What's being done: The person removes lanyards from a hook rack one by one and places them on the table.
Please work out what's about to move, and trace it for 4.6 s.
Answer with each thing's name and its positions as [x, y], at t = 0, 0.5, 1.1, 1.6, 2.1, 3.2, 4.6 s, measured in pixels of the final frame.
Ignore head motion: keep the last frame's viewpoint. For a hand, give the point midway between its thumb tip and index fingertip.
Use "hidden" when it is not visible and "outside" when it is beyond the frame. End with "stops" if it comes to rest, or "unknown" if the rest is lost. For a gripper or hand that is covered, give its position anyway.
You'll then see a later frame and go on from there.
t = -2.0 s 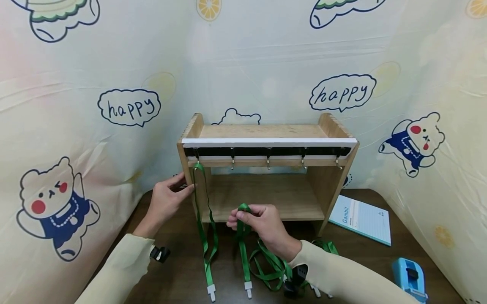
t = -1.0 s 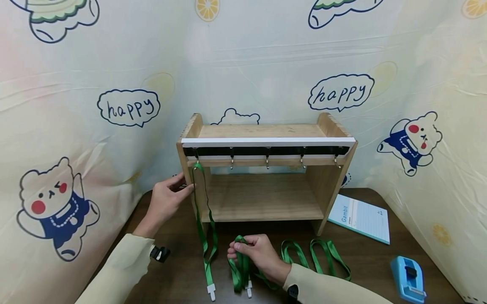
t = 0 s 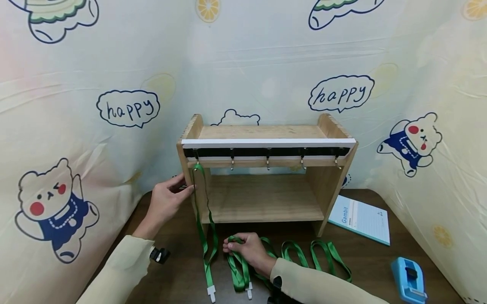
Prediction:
right hand: [219, 244] [219, 242] [219, 239] [221, 234] [232, 228] [230, 185] [194, 180]

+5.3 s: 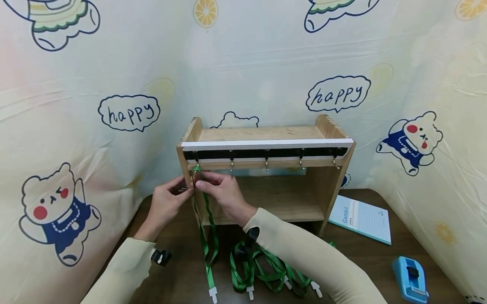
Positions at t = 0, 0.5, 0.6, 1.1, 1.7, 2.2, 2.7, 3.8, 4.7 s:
green lanyard with white clip: [207, 235] [208, 234] [208, 234] [208, 235] [205, 242] [203, 255] [194, 280] [200, 280] [205, 278]
right hand: [188, 179] [179, 179] [180, 178] [179, 180] [177, 199] [181, 225] [173, 266] [186, 259] [216, 229]

